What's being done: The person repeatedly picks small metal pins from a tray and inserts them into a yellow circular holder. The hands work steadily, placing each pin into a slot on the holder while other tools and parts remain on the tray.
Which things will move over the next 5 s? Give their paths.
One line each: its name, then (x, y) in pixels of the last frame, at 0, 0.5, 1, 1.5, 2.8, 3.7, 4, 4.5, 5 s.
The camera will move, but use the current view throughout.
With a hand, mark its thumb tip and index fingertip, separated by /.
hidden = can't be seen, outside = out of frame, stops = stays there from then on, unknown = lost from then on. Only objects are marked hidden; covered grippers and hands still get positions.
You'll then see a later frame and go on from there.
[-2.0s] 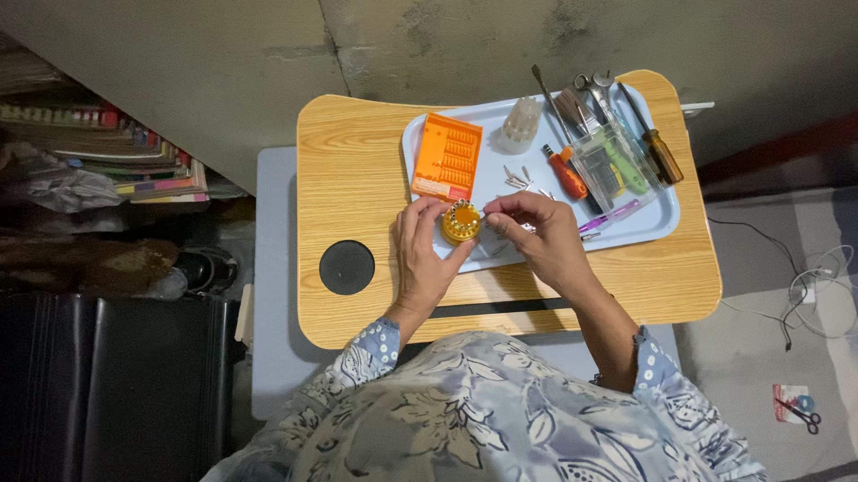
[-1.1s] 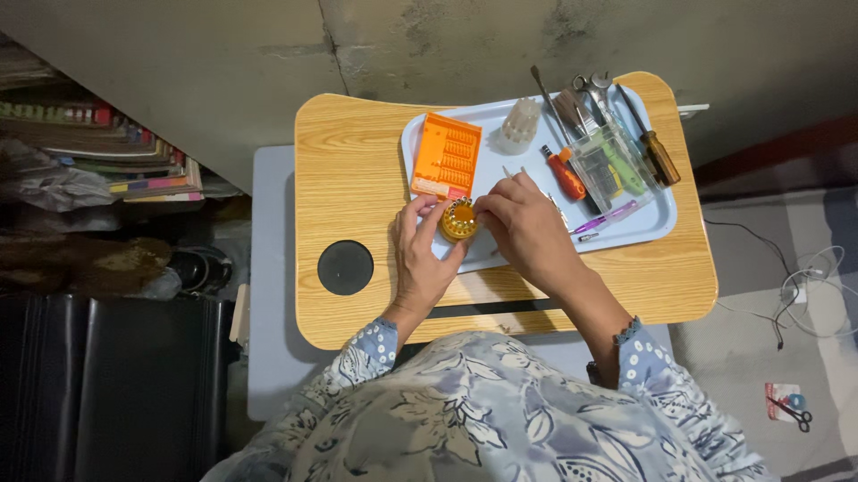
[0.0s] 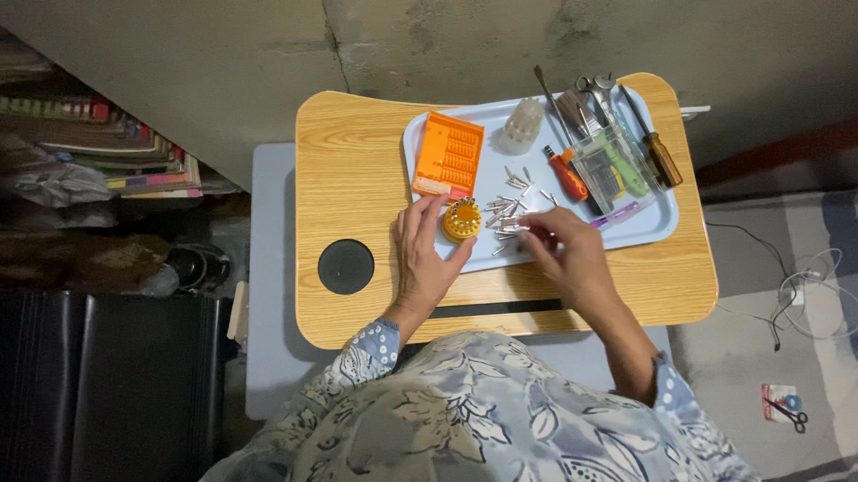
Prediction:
small metal pin: hidden hidden hidden hidden hidden hidden (547, 194) (530, 194) (497, 203)
right hand: (524, 237)/(523, 225) (566, 246)/(567, 235) (528, 243)/(510, 225) (524, 258)/(496, 234) (511, 215)/(515, 210) (524, 224)/(524, 216) (544, 217)/(547, 208) (529, 209)/(539, 189) (500, 220)/(512, 196)

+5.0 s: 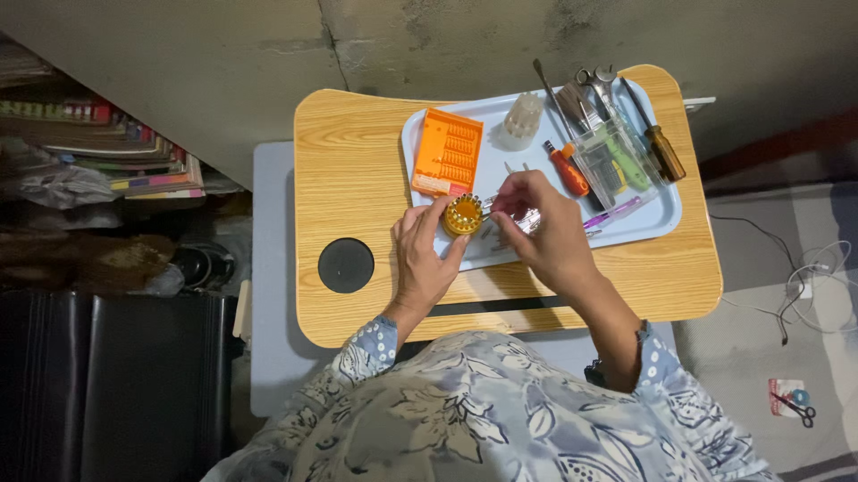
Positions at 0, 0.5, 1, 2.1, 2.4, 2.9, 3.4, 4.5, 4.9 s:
small metal pin: (492, 199) (475, 206) hidden hidden hidden hidden hidden hidden hidden
right hand: (495, 217)/(507, 192) (480, 220)/(486, 206) (476, 217)/(480, 208) (558, 239)/(559, 228) (571, 251)/(571, 241) (531, 250)/(528, 233) (560, 224)/(551, 210) (560, 244)/(532, 215) (582, 238)/(563, 215)

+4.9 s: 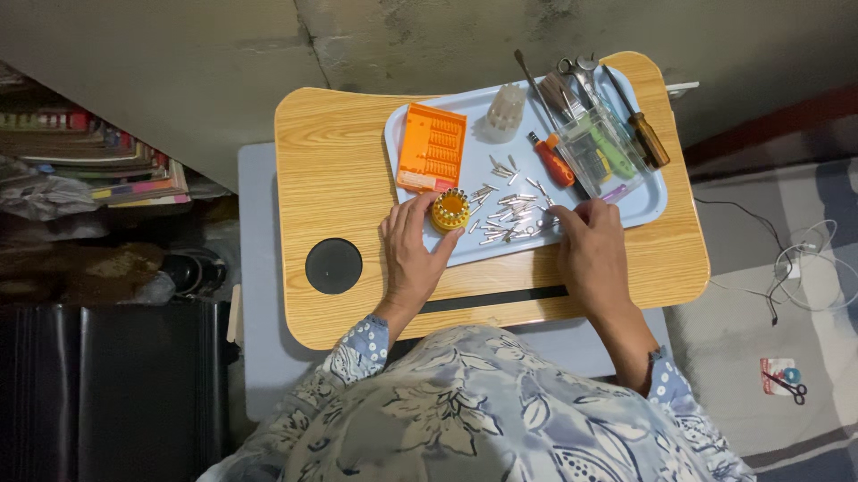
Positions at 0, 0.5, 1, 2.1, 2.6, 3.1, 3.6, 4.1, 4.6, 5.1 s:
small metal pin: hidden hidden hidden hidden (531, 230) (539, 216) (518, 233) stops
right hand: (570, 232)/(550, 209) (576, 234)/(557, 218) (592, 242)/(573, 223) (549, 242)/(539, 226) (546, 240)/(536, 232) (548, 221)/(540, 215) (532, 229)/(521, 221) (530, 230)/(518, 222) (524, 232)/(512, 227) (529, 226)/(516, 228)

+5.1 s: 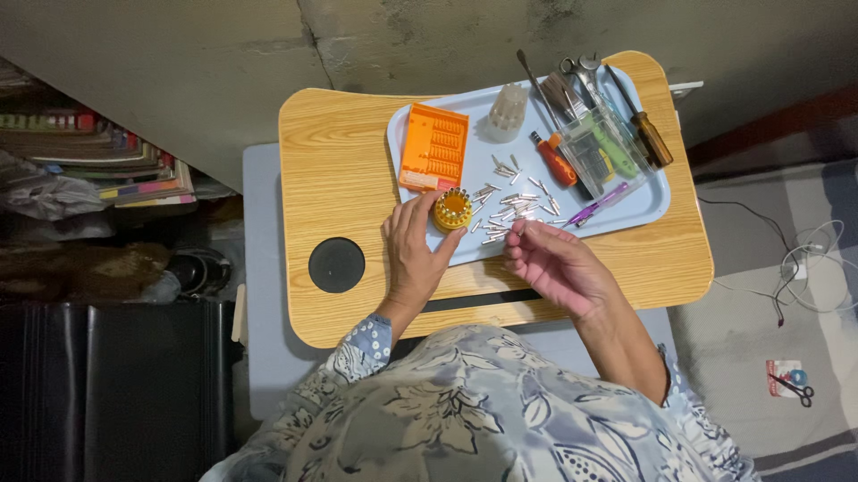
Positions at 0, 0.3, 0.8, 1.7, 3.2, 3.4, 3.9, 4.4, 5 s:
small metal pin: (516, 230) (515, 237) (500, 237) (483, 209) (468, 206) (467, 206) (465, 209) hidden hidden
left hand: (465, 231)/(437, 193) (465, 231)/(439, 193) (464, 232)/(440, 193) (460, 236)/(441, 193) (461, 249)/(453, 205) (464, 249)/(455, 206) (463, 246)/(457, 210) (468, 245)/(457, 209) (464, 240)/(449, 198)
right hand: (531, 227)/(518, 229) (529, 232)/(514, 234) (516, 244)/(503, 234) (492, 214)/(499, 192) (475, 215)/(478, 201) (473, 215)/(478, 201) (474, 221)/(473, 212) (479, 229)/(463, 208) (482, 228)/(471, 208)

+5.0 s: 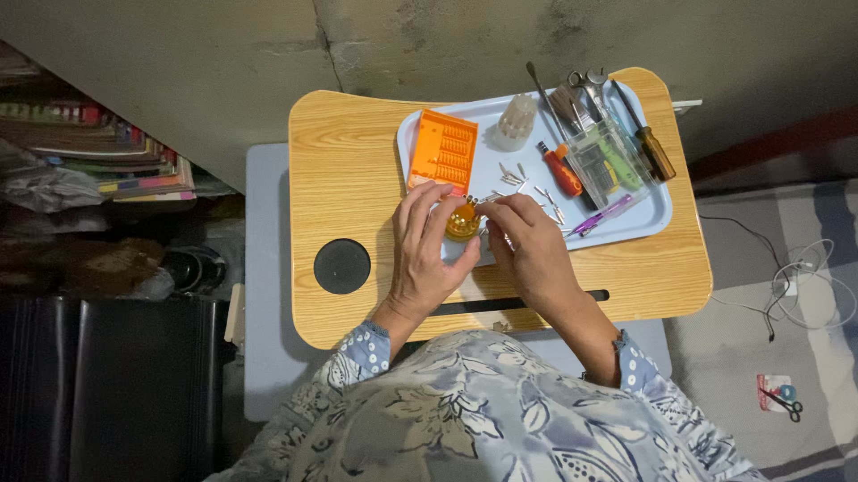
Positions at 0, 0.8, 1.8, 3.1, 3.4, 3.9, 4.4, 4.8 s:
left hand: (474, 241)/(460, 199) (472, 241)/(449, 186) (473, 241)/(451, 191) (469, 238)/(451, 194) (464, 241)/(454, 193) (475, 233)/(443, 174) (467, 234)/(437, 176) (464, 241)/(439, 181)
right hand: (493, 230)/(482, 209) (554, 242)/(553, 230) (505, 218)/(501, 205) (494, 217)/(506, 198) (501, 213)/(512, 193) (502, 212)/(514, 188) (487, 219)/(497, 197) (483, 223)/(489, 204)

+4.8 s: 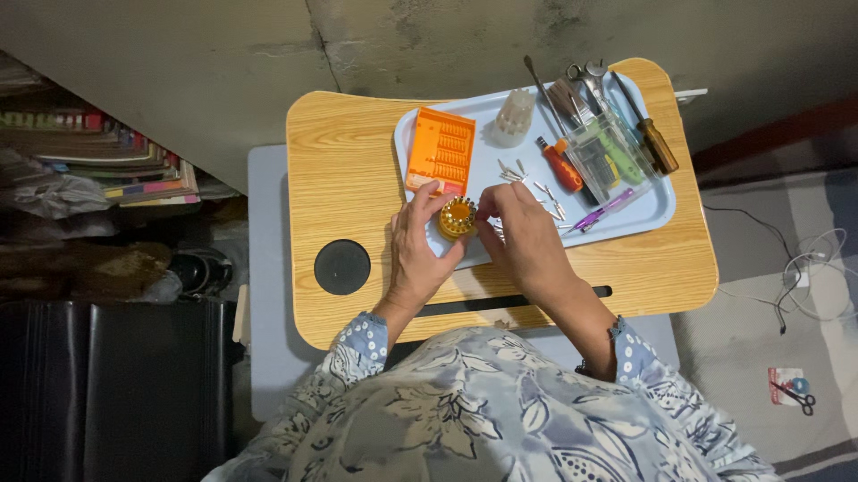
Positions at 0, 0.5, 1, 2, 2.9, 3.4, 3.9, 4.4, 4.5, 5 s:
right hand: (480, 224)/(486, 206) (476, 229)/(490, 206) (488, 241)/(478, 217) (510, 217)/(501, 200) (503, 212)/(497, 201) (502, 213)/(499, 206) (513, 204)/(509, 197) (496, 215)/(500, 192) (495, 218)/(503, 197) (482, 222)/(489, 206)

